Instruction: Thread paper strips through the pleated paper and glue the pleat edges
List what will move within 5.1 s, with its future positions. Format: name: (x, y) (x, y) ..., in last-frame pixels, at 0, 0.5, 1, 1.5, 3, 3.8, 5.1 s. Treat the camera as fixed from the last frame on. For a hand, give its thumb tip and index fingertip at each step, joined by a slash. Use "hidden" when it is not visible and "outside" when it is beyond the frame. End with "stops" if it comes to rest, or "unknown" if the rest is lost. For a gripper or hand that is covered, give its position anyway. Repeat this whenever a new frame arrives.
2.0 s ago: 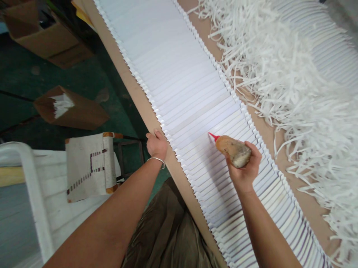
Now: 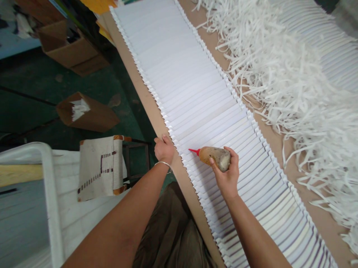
glue bottle with red nozzle: (213, 156) (274, 121) (265, 117) (242, 131) (268, 114) (241, 127) (268, 112)
right hand: (212, 161)/(225, 149) (284, 118)/(291, 119) (273, 114)/(280, 116) (246, 131)/(254, 128) (276, 109)/(281, 113) (247, 125)/(255, 122) (278, 106)/(283, 109)

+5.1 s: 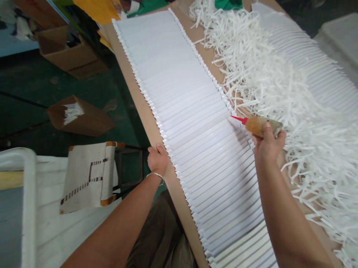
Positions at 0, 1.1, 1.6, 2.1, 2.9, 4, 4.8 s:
glue bottle with red nozzle: (260, 127) hidden (213, 144) (201, 149) (251, 115) (217, 133) (204, 146)

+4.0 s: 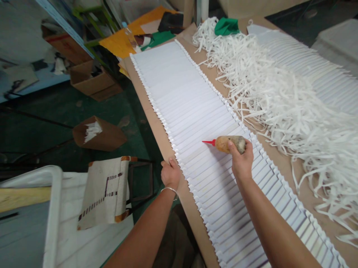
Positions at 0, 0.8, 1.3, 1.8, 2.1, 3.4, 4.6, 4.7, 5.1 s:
glue bottle with red nozzle: (228, 144) (217, 158) (243, 168) (254, 181) (257, 201) (256, 117) (224, 139) (219, 142) (204, 151)
right hand: (230, 143)/(240, 140) (210, 163)/(223, 149) (259, 171)/(252, 168) (278, 192)/(264, 183) (275, 207)/(266, 199) (261, 112)/(270, 115) (225, 139)/(235, 136) (221, 141)/(231, 138) (204, 150)/(216, 144)

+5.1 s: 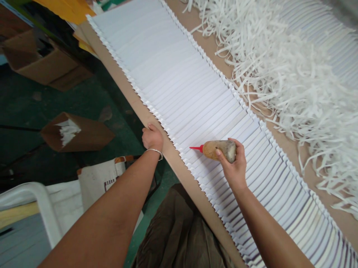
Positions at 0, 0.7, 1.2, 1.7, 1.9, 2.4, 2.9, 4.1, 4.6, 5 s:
glue bottle with red nozzle: (217, 150) (272, 109) (263, 103) (248, 117) (239, 125) (216, 141) (231, 134) (243, 112) (220, 129) (207, 138)
right hand: (217, 151)/(229, 141) (282, 104)/(286, 106) (270, 97)/(277, 100) (254, 113)/(261, 112) (244, 122)/(251, 119) (218, 141)/(229, 134) (225, 141)/(247, 124) (248, 109)/(255, 108) (223, 127)/(233, 123) (207, 139)/(219, 128)

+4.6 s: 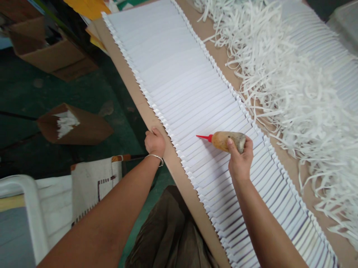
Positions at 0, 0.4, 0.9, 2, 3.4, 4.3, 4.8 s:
glue bottle with red nozzle: (226, 141) (213, 150) (268, 113) hidden (266, 108) (248, 112) (225, 128)
right hand: (230, 141)/(239, 136) (213, 152)/(226, 142) (278, 109)/(283, 111) unknown

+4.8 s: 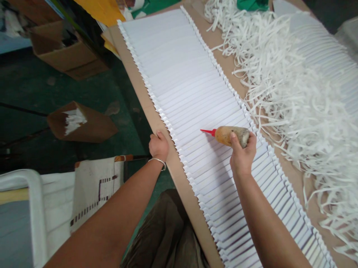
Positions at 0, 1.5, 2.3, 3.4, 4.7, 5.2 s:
glue bottle with red nozzle: (229, 136) (261, 112) (237, 126) (254, 151) hidden hidden
right hand: (233, 135)/(243, 132) (271, 103)/(276, 109) (243, 122)/(250, 119) (271, 164)/(269, 154) outside outside

